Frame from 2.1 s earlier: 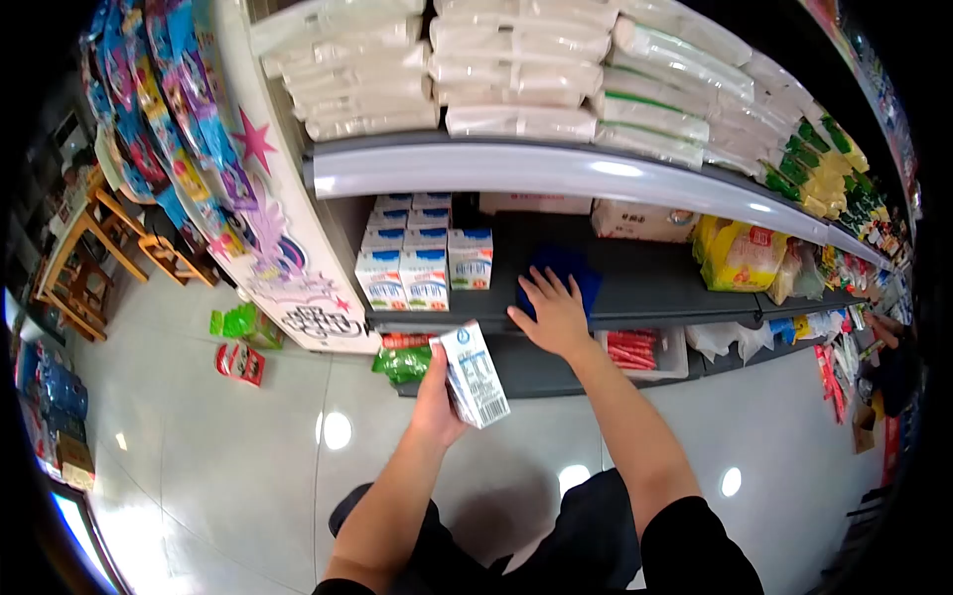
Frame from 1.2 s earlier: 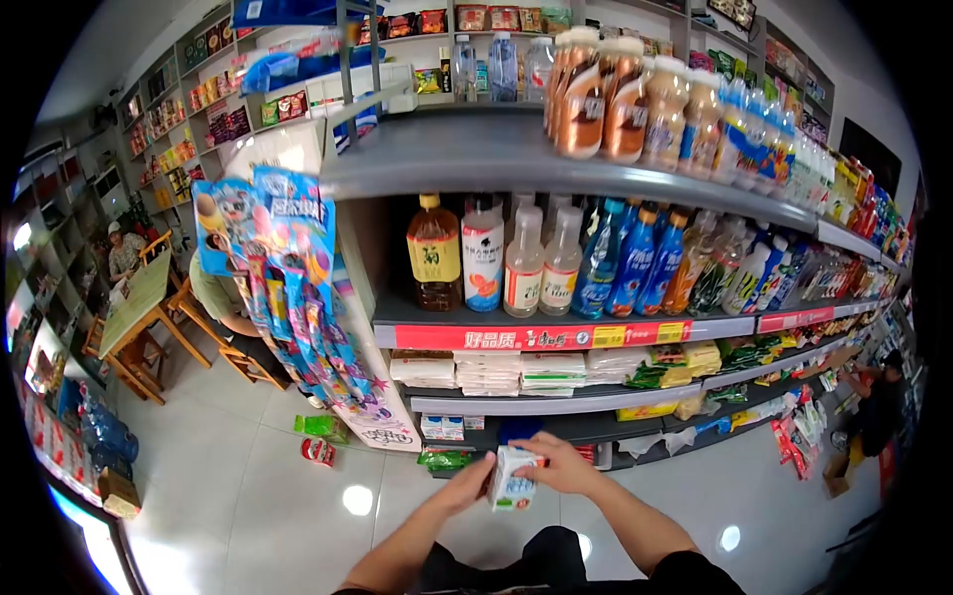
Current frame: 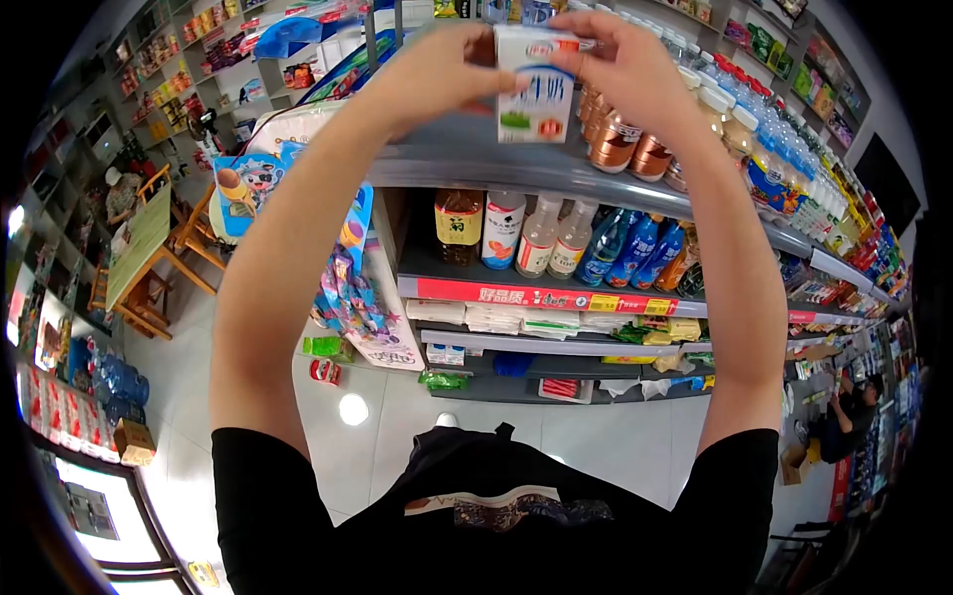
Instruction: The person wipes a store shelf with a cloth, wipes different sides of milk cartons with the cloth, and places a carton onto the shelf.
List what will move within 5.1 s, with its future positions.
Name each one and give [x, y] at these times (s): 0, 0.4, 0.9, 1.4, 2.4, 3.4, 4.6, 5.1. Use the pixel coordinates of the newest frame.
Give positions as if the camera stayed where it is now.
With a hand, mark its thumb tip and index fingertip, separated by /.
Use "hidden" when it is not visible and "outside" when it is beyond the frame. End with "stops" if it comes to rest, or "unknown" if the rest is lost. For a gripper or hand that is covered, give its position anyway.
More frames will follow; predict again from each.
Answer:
white and blue milk carton: [535, 85] [512, 59] [500, 27] [524, 50] [517, 67] [517, 67] [514, 73] hidden
left hand: [524, 84]/[515, 57] [500, 56]/[503, 28] [472, 21]/outside [517, 29]/[516, 17] [504, 53]/[519, 37] [505, 54]/[512, 42] unknown
right hand: [552, 60]/[552, 27] [518, 44]/[525, 4] [515, 25]/[534, 12] [521, 49]/[530, 34] [520, 65]/[530, 54] unknown

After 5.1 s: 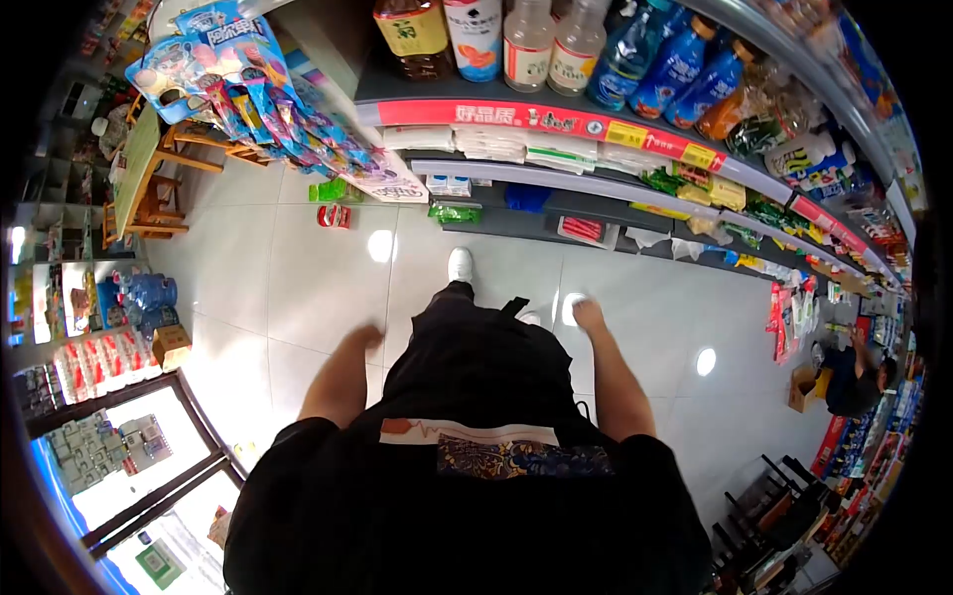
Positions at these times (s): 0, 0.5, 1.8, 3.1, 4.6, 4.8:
white and blue milk carton: [481, 183] [481, 183] [482, 193] [455, 238] [463, 231] [473, 229]
blue cloth: [526, 196] [526, 196] [526, 196] [542, 193] [485, 234] [484, 239]
left hand: [392, 324]/[387, 329] [404, 339]/[403, 345] [484, 185]/[486, 168] [451, 220]/[473, 215] [471, 233]/[472, 208] [477, 229]/[475, 206]
right hand: [572, 304]/[571, 307] [592, 366]/[591, 369] [490, 188]/[495, 176] [552, 196]/[550, 185] [479, 234]/[483, 221] [476, 245]/[487, 228]

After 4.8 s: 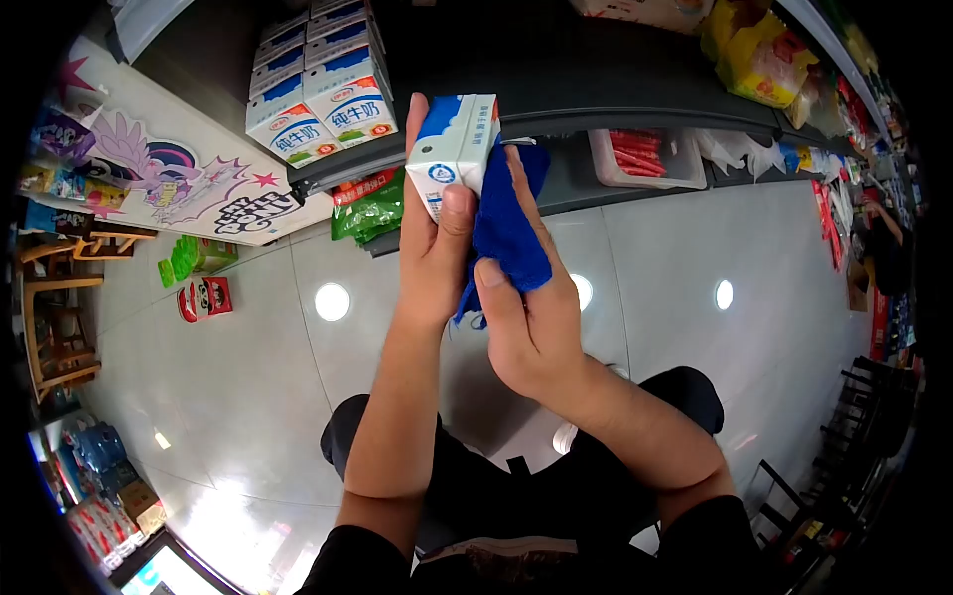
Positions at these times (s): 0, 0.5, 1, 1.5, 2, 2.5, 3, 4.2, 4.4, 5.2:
white and blue milk carton: [451, 153] [486, 171] [568, 187] [547, 198] [472, 182] [507, 202] [514, 219] [470, 193] [434, 188] [540, 218]
blue cloth: [509, 223] [548, 216] [624, 194] [612, 199] [564, 226] [554, 202] [565, 214] [502, 256] [505, 269] [604, 207]
left hand: [462, 183]/[419, 115] [509, 198]/[444, 118] [600, 237]/[521, 125] [540, 210]/[522, 121] [385, 172]/[419, 116] [451, 173]/[489, 115] [483, 172]/[510, 134] [414, 162]/[471, 148] [349, 168]/[430, 138] [560, 259]/[524, 158]
right hand: [483, 263]/[502, 173] [534, 228]/[517, 170] [622, 190]/[594, 132] [600, 198]/[608, 120] [565, 200]/[551, 161] [542, 248]/[548, 177] [565, 207]/[553, 159] [497, 282]/[493, 210] [512, 268]/[499, 217] [596, 197]/[575, 149]

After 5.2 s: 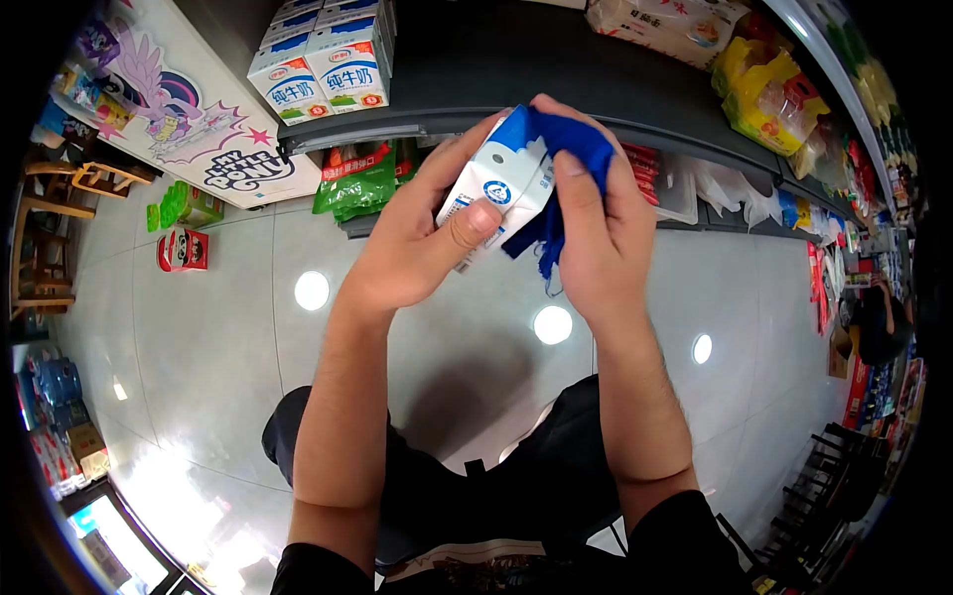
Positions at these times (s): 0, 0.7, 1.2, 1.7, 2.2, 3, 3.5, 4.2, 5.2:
white and blue milk carton: [497, 181] [497, 228] [468, 222] [461, 220] [466, 159] [452, 152] [487, 206] [484, 194] [490, 176]
blue cloth: [566, 176] [572, 185] [557, 209] [543, 203] [550, 194] [526, 207] [545, 219] [575, 241] [534, 263]
left hand: [507, 217]/[494, 127] [492, 243]/[505, 170] [432, 223]/[493, 191] [450, 224]/[486, 170] [480, 212]/[457, 103] [481, 208]/[446, 102] [442, 162]/[497, 157] [427, 151]/[449, 91] [512, 234]/[472, 100]
right hand: [558, 163]/[543, 116] [545, 181]/[537, 141] [498, 256]/[530, 169] [513, 231]/[513, 159] [522, 228]/[518, 164] [515, 238]/[495, 164] [595, 119]/[578, 111] [546, 245]/[563, 153] [518, 287]/[506, 225]

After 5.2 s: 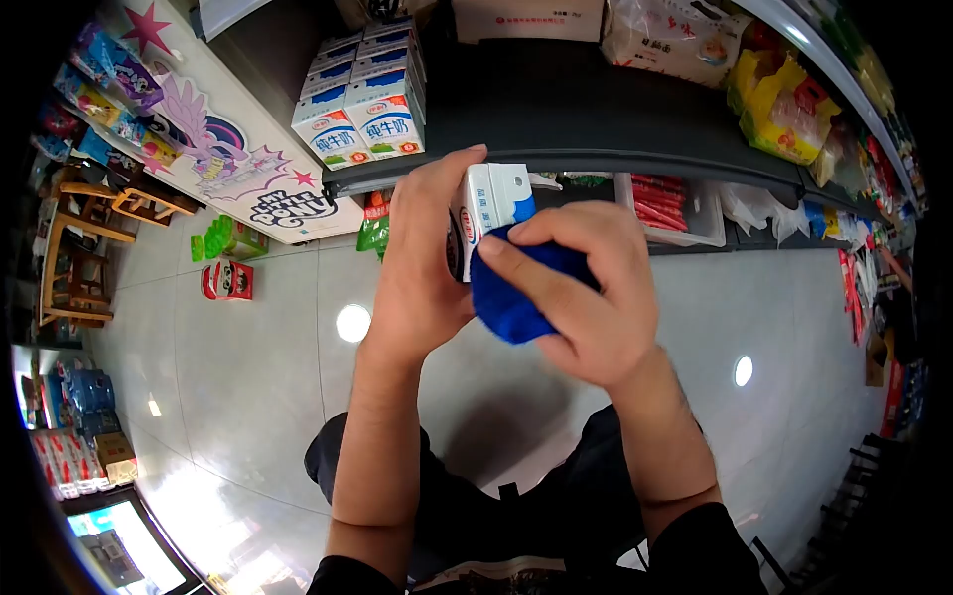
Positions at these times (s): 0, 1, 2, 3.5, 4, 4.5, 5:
white and blue milk carton: [494, 213] [508, 238] [511, 241] [471, 200] [486, 272] [517, 240] [442, 203]
blue cloth: [524, 283] [581, 246] [602, 261] [548, 284] [498, 244] [586, 203] [474, 262]
left hand: [518, 262]/[475, 152] [550, 323]/[475, 155] [552, 366]/[499, 165] [522, 247]/[444, 139] [445, 180]/[497, 193] [494, 186]/[504, 178] [398, 169]/[428, 161]
right hand: [516, 304]/[495, 251] [561, 271]/[564, 208] [572, 288]/[579, 233] [533, 286]/[537, 253] [477, 270]/[478, 216] [566, 184]/[568, 166] [469, 285]/[463, 244]

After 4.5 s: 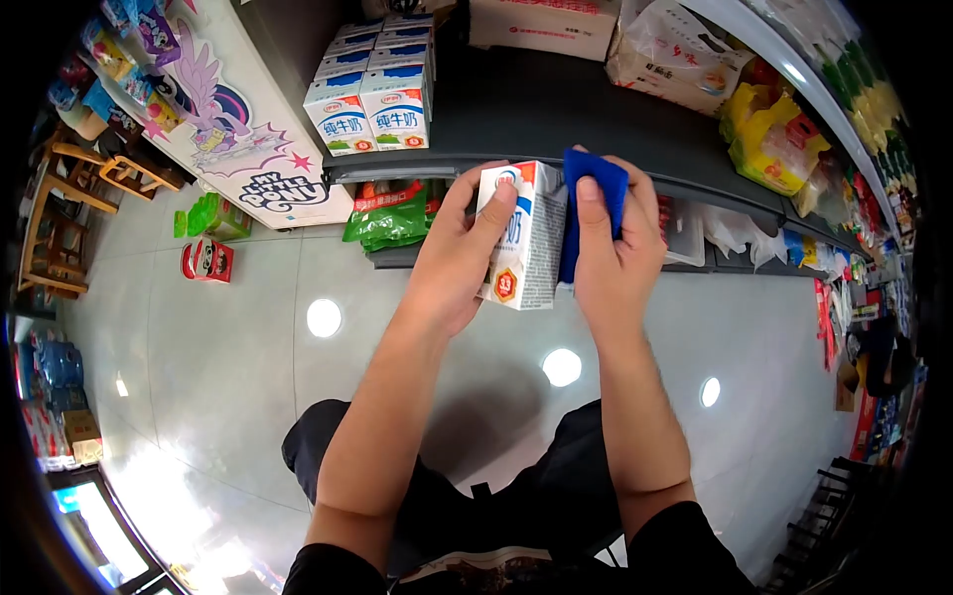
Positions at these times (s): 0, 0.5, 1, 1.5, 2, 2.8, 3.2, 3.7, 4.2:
white and blue milk carton: [520, 235] [450, 193] [476, 210] [471, 187] [504, 207] [522, 220] [458, 194] [451, 191] [446, 183]
blue cloth: [591, 204] [484, 249] [498, 247] [569, 229] [563, 207] [576, 198] [528, 245] [531, 243] [499, 229]
left hand: [506, 181]/[511, 176] [414, 155]/[439, 152] [455, 171]/[469, 174] [443, 152]/[473, 150] [466, 178]/[514, 162] [521, 188]/[516, 174] [414, 155]/[448, 159] [402, 173]/[446, 159] [396, 178]/[458, 164]
right hand: [575, 185]/[577, 169] [476, 271]/[475, 231] [483, 253]/[486, 211] [606, 202]/[588, 172] [557, 189]/[557, 155] [563, 199]/[573, 154] [520, 224]/[520, 189] [527, 231]/[533, 188] [481, 275]/[484, 213]

